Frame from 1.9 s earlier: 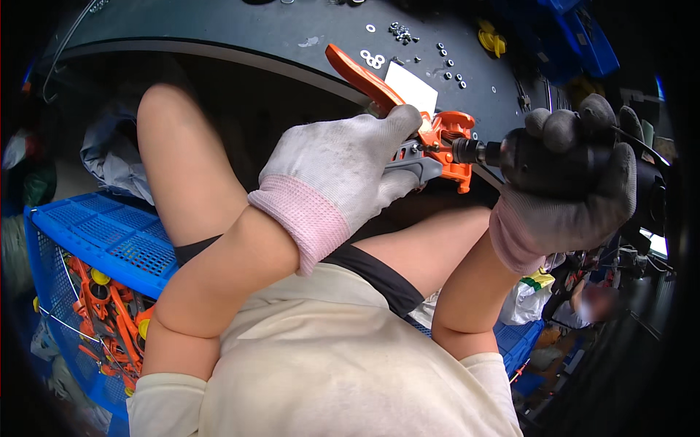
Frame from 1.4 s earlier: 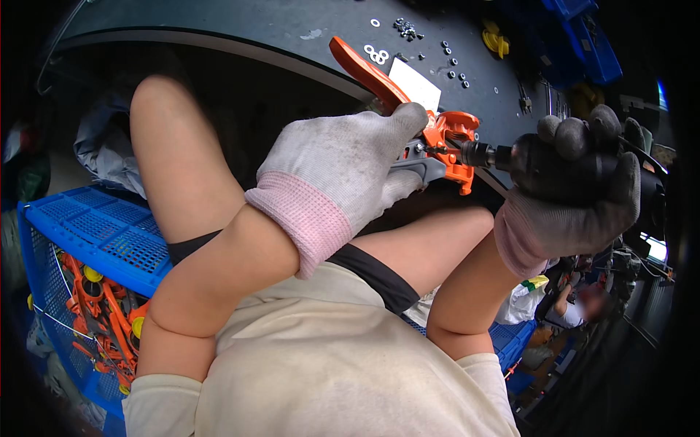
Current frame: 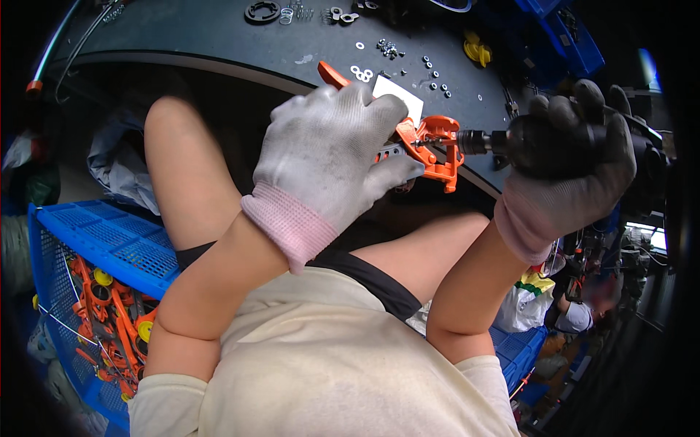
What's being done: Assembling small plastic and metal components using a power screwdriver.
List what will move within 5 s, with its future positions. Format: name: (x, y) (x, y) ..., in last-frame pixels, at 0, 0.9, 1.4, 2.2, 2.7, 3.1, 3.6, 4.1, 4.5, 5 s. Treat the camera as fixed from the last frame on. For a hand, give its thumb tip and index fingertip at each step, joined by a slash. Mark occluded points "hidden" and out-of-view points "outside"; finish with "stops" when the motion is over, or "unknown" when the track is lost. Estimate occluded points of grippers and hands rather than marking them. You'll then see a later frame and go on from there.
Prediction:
orange and grey caulking gun handle: (410, 140) (390, 151) (390, 151) (390, 151) (390, 151) (390, 151) (390, 151) (406, 146) (404, 145) (409, 141)
black pneumatic screwdriver: (569, 145) (466, 210) (438, 208) (546, 261) (577, 253) (569, 247) (562, 230) (537, 165) (515, 91) (601, 179)
red-shafted screwdriver bit: (440, 139) hidden hidden (460, 274) (474, 211) (447, 203) (450, 195) (419, 154) (431, 181) (443, 210)
small silver screw: hidden hidden hidden hidden (446, 167) (422, 184) (430, 179) hidden hidden hidden
left hand: (402, 161)/(391, 126) (472, 267)/(481, 249) (448, 285)/(444, 275) (387, 74)/(393, 71) (442, 172)/(441, 152) (425, 158)/(403, 175) (438, 212)/(418, 161) (382, 182)/(381, 125) (384, 181)/(390, 124) (389, 177)/(393, 118)
right hand: (620, 136)/(608, 96) (420, 251)/(430, 214) (394, 279)/(408, 247) (554, 255)/(557, 221) (620, 277)/(621, 251) (615, 274)/(612, 257) (605, 252)/(602, 245) (586, 159)/(557, 110) (500, 48)/(470, 28) (645, 195)/(637, 140)

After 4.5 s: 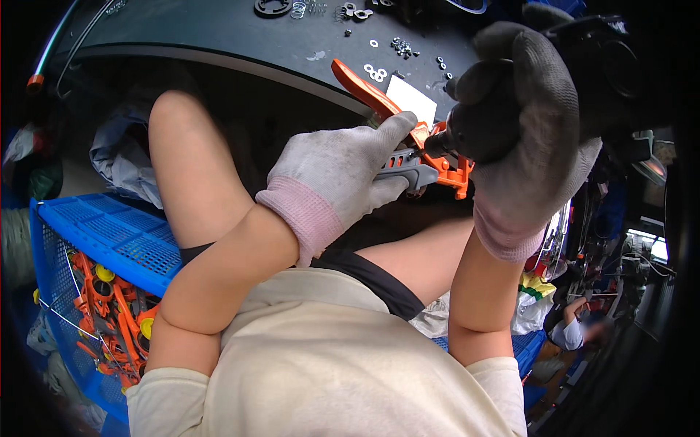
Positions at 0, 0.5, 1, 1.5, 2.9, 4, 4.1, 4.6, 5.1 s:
orange and grey caulking gun handle: (416, 144) (422, 140) outside outside stops
orange and grey caulking gun handle: outside outside outside outside (431, 122) (408, 110) stops
black pneumatic screwdriver: (536, 98) (614, 193) (550, 258) (541, 249) (488, 278) (506, 248) (520, 238) (531, 261) (557, 294)
red-shafted screwdriver bit: (444, 183) (454, 213) (461, 238) (456, 243) (413, 306) (435, 284) (453, 276) (457, 280) (464, 247)
left hand: (395, 181)/(403, 122) (401, 177)/(407, 117) outside outside (432, 125)/(426, 90) (382, 37)/(389, 34) (371, 31)/(377, 29) (399, 4)/(402, 6) (444, 210)/(441, 210)
right hand: (524, 55)/(492, 30) (654, 213)/(650, 157) (565, 254)/(576, 227) (550, 239)/(556, 213) (492, 281)/(489, 247) (509, 246)/(505, 210) (523, 230)/(519, 195) (545, 259)/(547, 214) (594, 318)/(595, 295)

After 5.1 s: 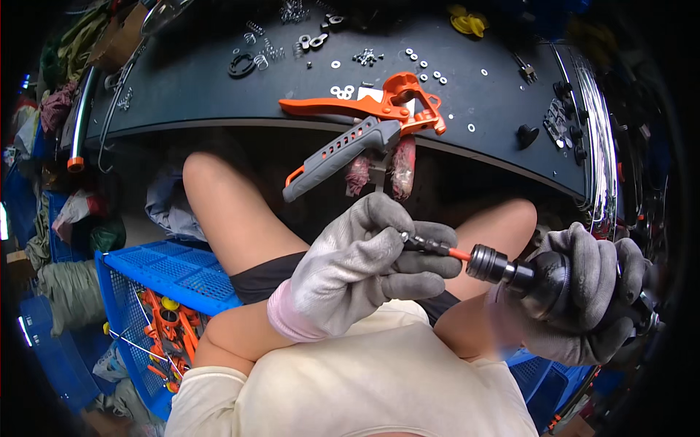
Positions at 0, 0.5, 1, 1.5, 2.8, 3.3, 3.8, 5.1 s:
orange and grey caulking gun handle: (377, 116) (377, 116) (377, 116) (393, 150) (394, 147) (395, 148) (304, 52) outside
black pneumatic screwdriver: (569, 290) (571, 290) (577, 277) (591, 196) (457, 39) (462, 47) (578, 272) (514, 375)
red-shafted screwdriver bit: (440, 248) (439, 251) (449, 234) (438, 166) hidden hidden hidden (446, 351)
small silver screw: (404, 237) (401, 241) (416, 223) (413, 163) hidden hidden hidden hidden
left hand: (386, 217)/(399, 215) (386, 222)/(395, 216) (415, 244)/(406, 212) (366, 198)/(369, 153) (374, 187)/(375, 156) (374, 187)/(375, 152) (281, 105)/(273, 68) (440, 344)/(450, 326)
right hand: (618, 320)/(624, 284) (618, 329)/(627, 283) (631, 313)/(635, 260) (639, 230)/(640, 169) (407, 21)/outside (388, 35)/outside (574, 250)/(596, 215) (500, 380)/(527, 343)

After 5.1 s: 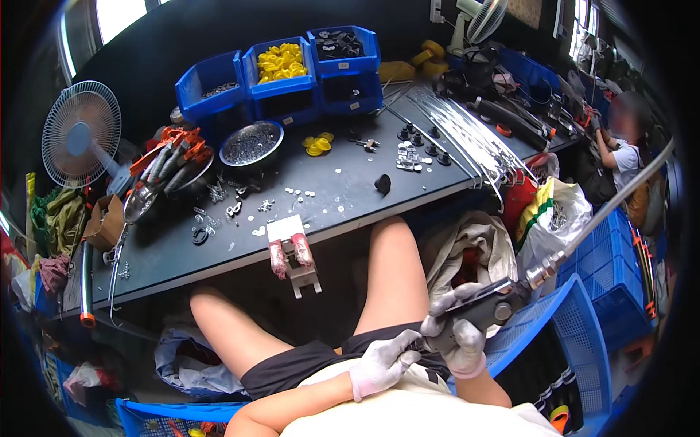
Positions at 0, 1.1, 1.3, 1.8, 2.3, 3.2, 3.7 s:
black pneumatic screwdriver: (476, 315) (395, 287) (303, 316) (285, 294) (312, 268) (462, 309) (456, 306)
metal socket bit: (366, 144) (366, 144) (366, 144) (363, 143) (376, 216) (539, 304) (525, 306)
left hand: (418, 353)/(420, 338) (262, 268)/(262, 253) (355, 334)/(382, 328) (310, 311)/(304, 266) (328, 286)/(338, 243) (473, 319)/(487, 295) (461, 303)/(471, 296)
right hand: (461, 326)/(462, 288) (378, 286)/(368, 280) (344, 322)/(329, 310) (366, 149)/(378, 140) (405, 204)/(358, 210) (552, 325)/(574, 268) (511, 316)/(527, 273)

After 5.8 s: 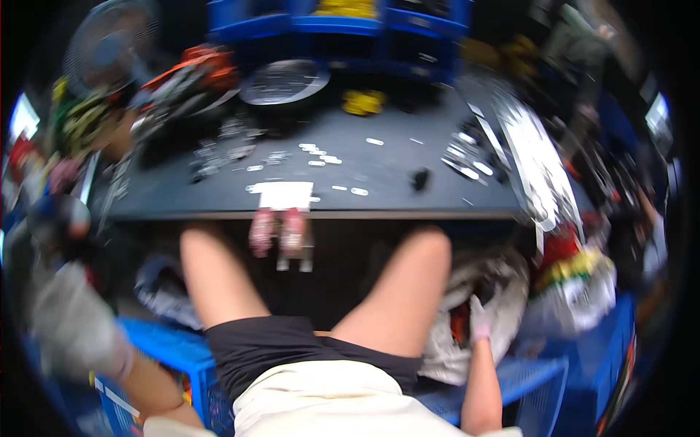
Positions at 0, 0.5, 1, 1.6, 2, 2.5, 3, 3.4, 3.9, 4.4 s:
flat metal plate with round tab: hidden hidden hidden hidden hidden (433, 66) (411, 55) (410, 56) (403, 126) (410, 149)
flat metal plate with round tab: hidden hidden hidden hidden hidden hidden hidden hidden (406, 110) (407, 132)
right hand: (475, 300)/(496, 288) (480, 252)/(482, 244) (471, 141)/(480, 139) (426, 65)/(426, 57) (426, 60)/(426, 57) (442, 58)/(440, 55) (428, 44)/(437, 47) (427, 50)/(433, 51) (409, 110)/(416, 113) (421, 131)/(418, 124)

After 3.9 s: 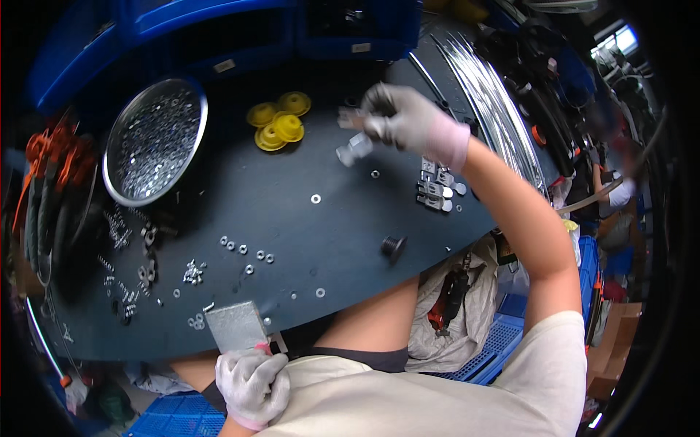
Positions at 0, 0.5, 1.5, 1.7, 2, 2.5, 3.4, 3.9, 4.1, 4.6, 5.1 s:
flat metal plate with round tab: (354, 150) (367, 176) stops
flat metal plate with round tab: (353, 118) (355, 144) hidden hidden hidden (364, 151) stops
flat metal plate with round tab: hidden hidden hidden hidden hidden hidden (406, 290) (347, 299) (335, 321) (353, 197) (463, 266)
grey metal brackets: hidden hidden hidden (34, 237) (28, 237) hidden (315, 258) (299, 242) stops
black plastic flanged knob: (393, 247) (393, 247) (393, 247) (393, 247) (393, 247) (393, 247) (393, 247) (393, 247) (393, 247) (393, 247) (377, 210)
left hand: (279, 371)/(281, 358) (277, 386)/(276, 373) (39, 244)/(37, 227) (33, 240)/(31, 234) (26, 236)/(24, 233) unknown
right hand: (361, 121)/(369, 119) (377, 144)/(370, 129) (418, 156)/(404, 139) (417, 148)/(406, 140) (418, 144)/(408, 141) (391, 159)/(394, 143) (439, 300)/(411, 266) (374, 311)/(351, 287) (356, 317)/(324, 312) (367, 210)/(350, 206) (474, 276)/(462, 258)

